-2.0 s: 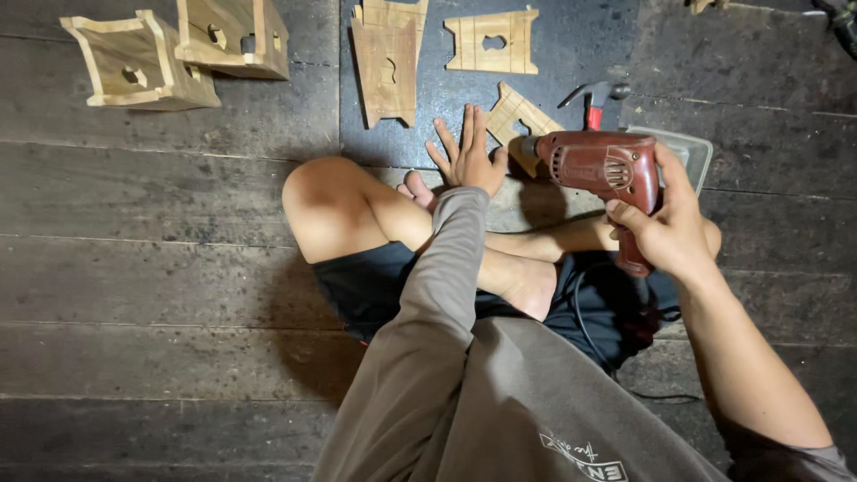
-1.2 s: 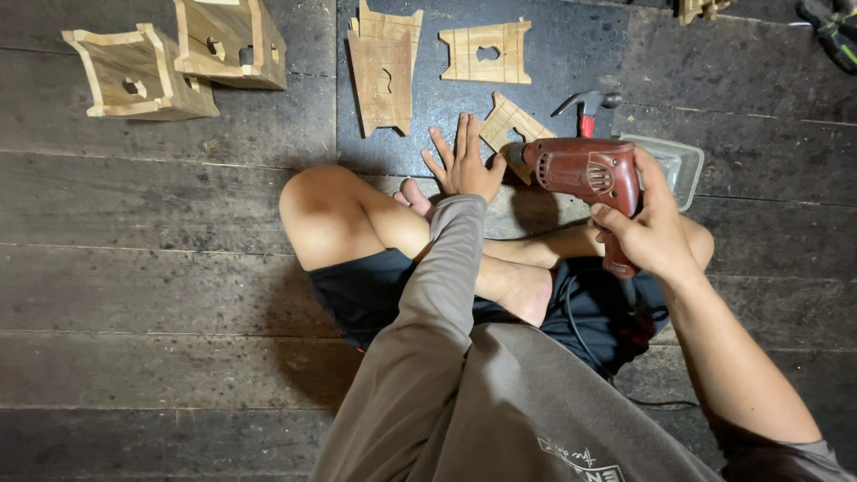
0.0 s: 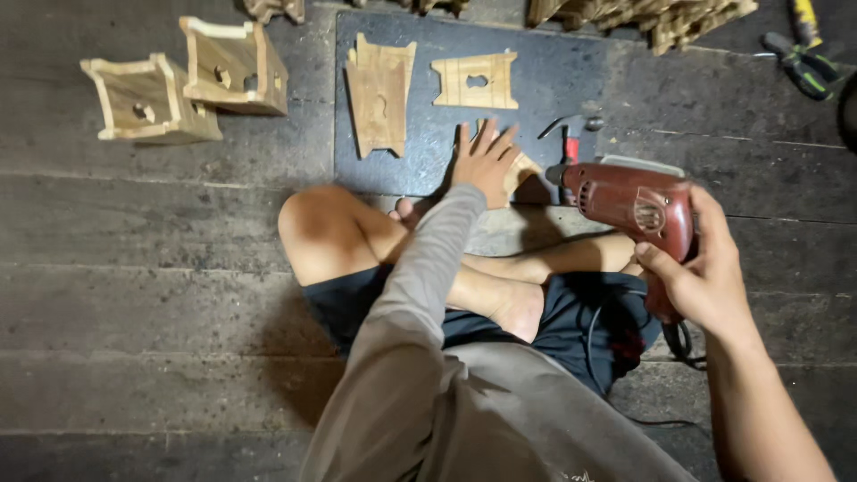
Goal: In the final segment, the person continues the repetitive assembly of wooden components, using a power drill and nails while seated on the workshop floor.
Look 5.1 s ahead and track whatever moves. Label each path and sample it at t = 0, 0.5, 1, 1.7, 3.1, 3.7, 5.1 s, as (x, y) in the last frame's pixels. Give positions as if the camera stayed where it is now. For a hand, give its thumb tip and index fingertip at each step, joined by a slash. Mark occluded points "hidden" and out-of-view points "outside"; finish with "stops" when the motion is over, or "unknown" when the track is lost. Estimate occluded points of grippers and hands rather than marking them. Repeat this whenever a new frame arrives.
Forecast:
red power drill: (629, 204) (627, 216) (621, 214) (596, 208) (569, 199) (551, 153) (540, 154)
light wooden panel with cutout: (506, 163) (492, 173) (514, 177) (506, 154) (505, 153) (494, 148) (496, 148)
left hand: (503, 200)/(520, 148) (483, 167)/(449, 157) (501, 190)/(495, 146) (505, 192)/(478, 138) (496, 204)/(479, 139) (473, 157)/(465, 137) (491, 180)/(471, 134)
right hand: (644, 248)/(681, 185) (637, 257)/(677, 200) (631, 255)/(667, 201) (608, 239)/(639, 186) (587, 238)/(607, 172) (564, 186)/(586, 121) (549, 190)/(569, 119)

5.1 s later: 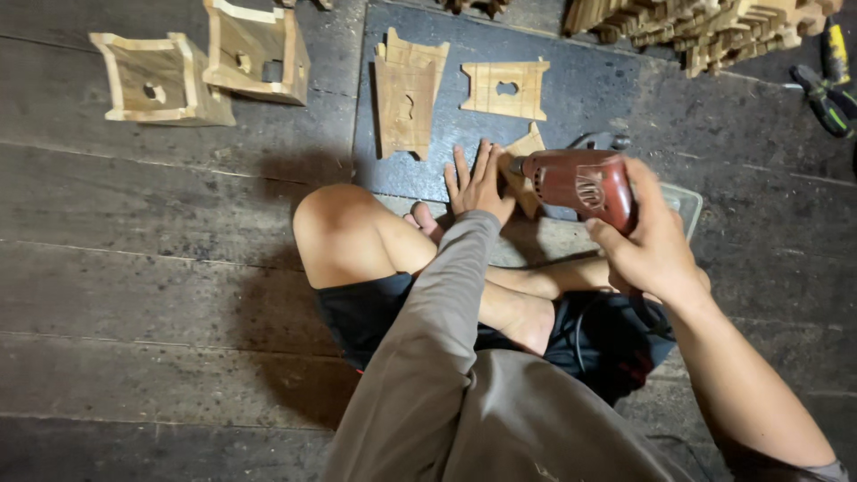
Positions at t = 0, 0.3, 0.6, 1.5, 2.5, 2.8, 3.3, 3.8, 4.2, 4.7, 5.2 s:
red power drill: (580, 185) (596, 203) (598, 204) (579, 199) (739, 277) (734, 272) (732, 272) (733, 265) (693, 261) (630, 239) (619, 239)
light wooden panel with cutout: (522, 163) (526, 167) (526, 168) (526, 163) (500, 156) (420, 77) (423, 91) stops
light wooden panel with cutout: (506, 88) (506, 88) (506, 88) (506, 88) (506, 88) (506, 88) (506, 88) (514, 147) (521, 162) stops
left hand: (511, 193)/(495, 145) (506, 191)/(495, 146) (506, 190)/(495, 145) (521, 204)/(496, 146) (516, 182)/(492, 147) (444, 126)/(406, 87) (484, 102)/(458, 50) (533, 184)/(527, 156) (521, 196)/(511, 157) (524, 198)/(499, 149) (524, 196)/(498, 149)
right hand: (587, 224)/(614, 151) (592, 236)/(619, 169) (597, 237)/(624, 174) (581, 240)/(603, 168) (739, 325)/(717, 293) (735, 312)/(732, 286) (731, 312)/(736, 289) (749, 305)/(724, 275) (693, 305)/(736, 277) (632, 275)/(671, 232) (622, 269)/(655, 223)

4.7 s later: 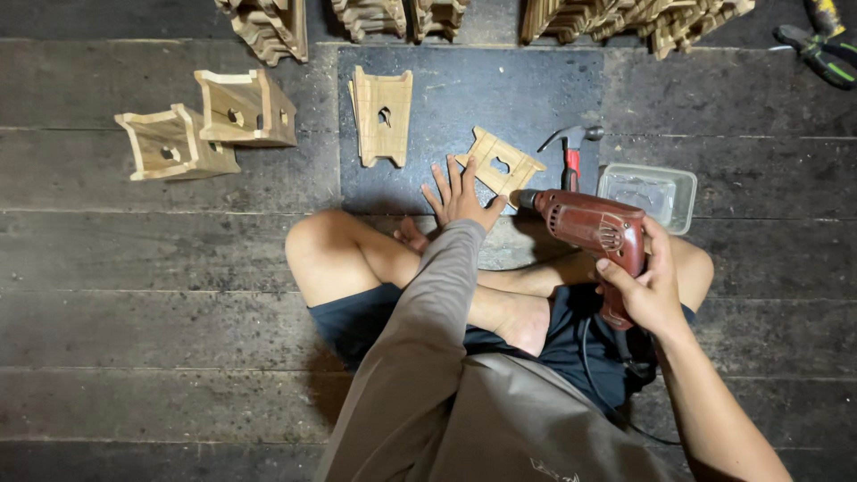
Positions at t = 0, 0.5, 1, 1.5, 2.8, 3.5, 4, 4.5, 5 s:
red power drill: (596, 226) (581, 226) (544, 221) (556, 209) (505, 162) (566, 181) (559, 194) (548, 189) (538, 184)
left hand: (502, 202)/(471, 159) (501, 200)/(469, 160) (507, 207)/(469, 162) (518, 210)/(471, 162) (485, 186)/(457, 154) stops
right hand: (603, 261)/(636, 214) (588, 256)/(614, 206) (555, 260)/(567, 197) (563, 242)/(575, 176) (513, 198)/(523, 130) (573, 212)/(598, 149) (572, 225)/(592, 171) (556, 225)/(571, 164) (545, 219)/(560, 154)

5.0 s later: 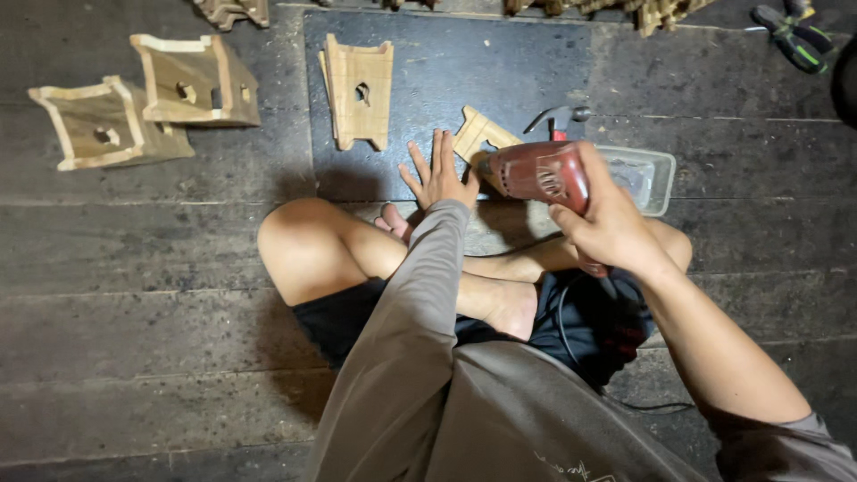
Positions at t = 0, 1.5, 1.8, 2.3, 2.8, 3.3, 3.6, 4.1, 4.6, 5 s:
red power drill: (540, 174) (746, 198) (644, 194) (585, 199) (578, 201) (548, 199) (551, 193) (569, 175) (544, 145) (537, 147)
left hand: (473, 176)/(445, 135) (475, 180)/(462, 171) (469, 175)/(456, 126) (490, 186)/(469, 147) (491, 182)/(467, 145) (502, 189)/(465, 147) (507, 193)/(464, 144) (480, 185)/(460, 146) (462, 147)/(454, 128) (463, 148)/(451, 129)
right hand: (547, 212)/(562, 142) (737, 245)/(820, 207) (652, 238)/(706, 190) (595, 235)/(630, 183) (589, 235)/(616, 179) (558, 244)/(573, 178) (561, 238)/(577, 170) (590, 216)/(601, 147) (555, 179)/(577, 121) (547, 179)/(565, 116)

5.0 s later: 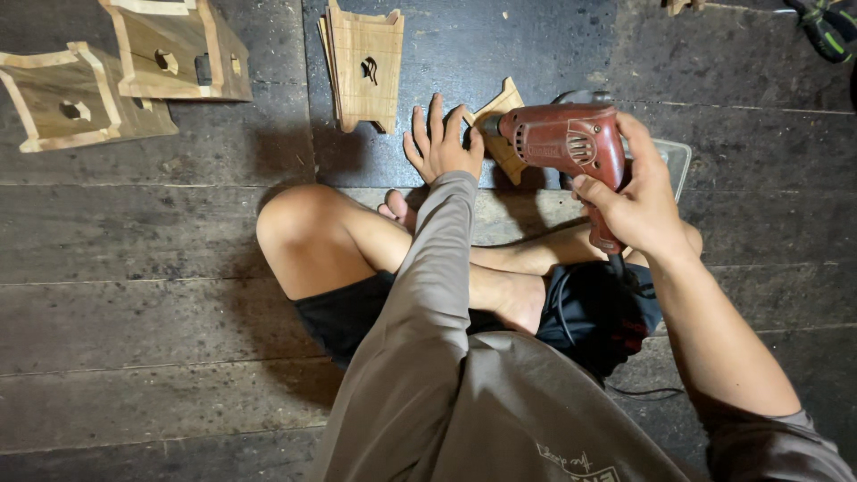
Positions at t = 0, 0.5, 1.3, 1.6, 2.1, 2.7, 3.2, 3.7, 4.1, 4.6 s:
red power drill: (566, 141) (561, 134) (558, 133) (608, 161) (597, 170) (586, 169) (562, 167) (576, 179) (737, 247) (716, 256)
light wooden panel with cutout: (505, 129) (506, 130) (502, 128) (507, 129) (504, 128) (504, 129) (504, 130) (503, 131) (488, 136) (417, 87)
left hand: (473, 130)/(461, 110) (477, 144)/(469, 110) (495, 161)/(462, 106) (490, 158)/(465, 103) (488, 156)/(462, 104) (490, 157)/(464, 104) (498, 156)/(466, 105) (497, 177)/(463, 106) (520, 158)/(468, 113) (455, 126)/(412, 81)
right hand: (575, 177)/(600, 107) (580, 176)/(586, 100) (579, 176)/(582, 100) (621, 203)/(643, 133) (606, 209)/(641, 149) (596, 206)/(627, 146) (580, 209)/(591, 145) (577, 215)/(604, 137) (742, 300)/(758, 254) (720, 306)/(687, 277)

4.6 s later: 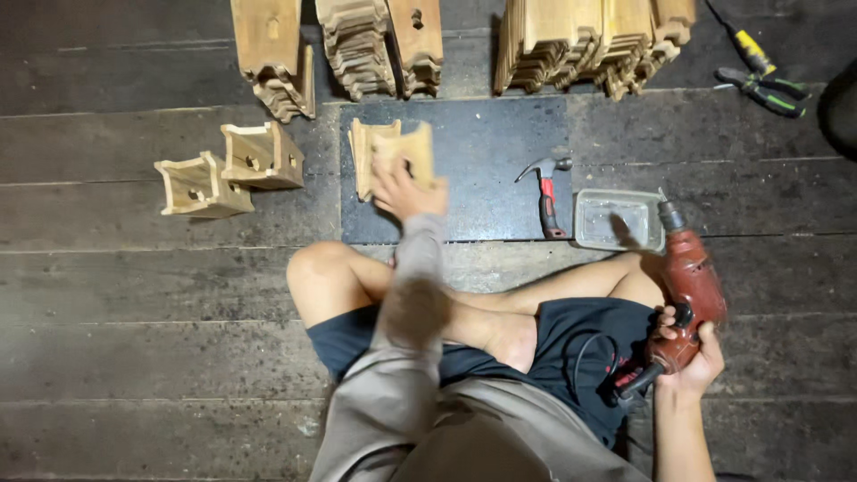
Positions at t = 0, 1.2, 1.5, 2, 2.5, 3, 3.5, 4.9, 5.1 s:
red power drill: (692, 278) (685, 295) (689, 284) (686, 289) (683, 288) (687, 287) (687, 284) (555, 223) (548, 223)
light wooden panel with cutout: (406, 161) (380, 150) stops
orange-tan wooden panel with cutout: (416, 21) (420, 22) (420, 23) (438, 13) (466, 134) (479, 146) (473, 207) (479, 193) (480, 192)
left hand: (436, 185)/(403, 158) outside (442, 13)/outside (470, 25)/outside (480, 155)/(482, 106) (523, 151)/(502, 110) (498, 228)/(480, 204) (492, 218)/(444, 191) (492, 219)/(445, 190)
right hand: (708, 326)/(674, 304) (698, 338)/(672, 319) (703, 326)/(675, 308) (702, 329)/(680, 313) (695, 328)/(669, 310) (695, 313)/(687, 289) (682, 311)/(692, 284) (559, 250)/(578, 220) (555, 254)/(573, 211)

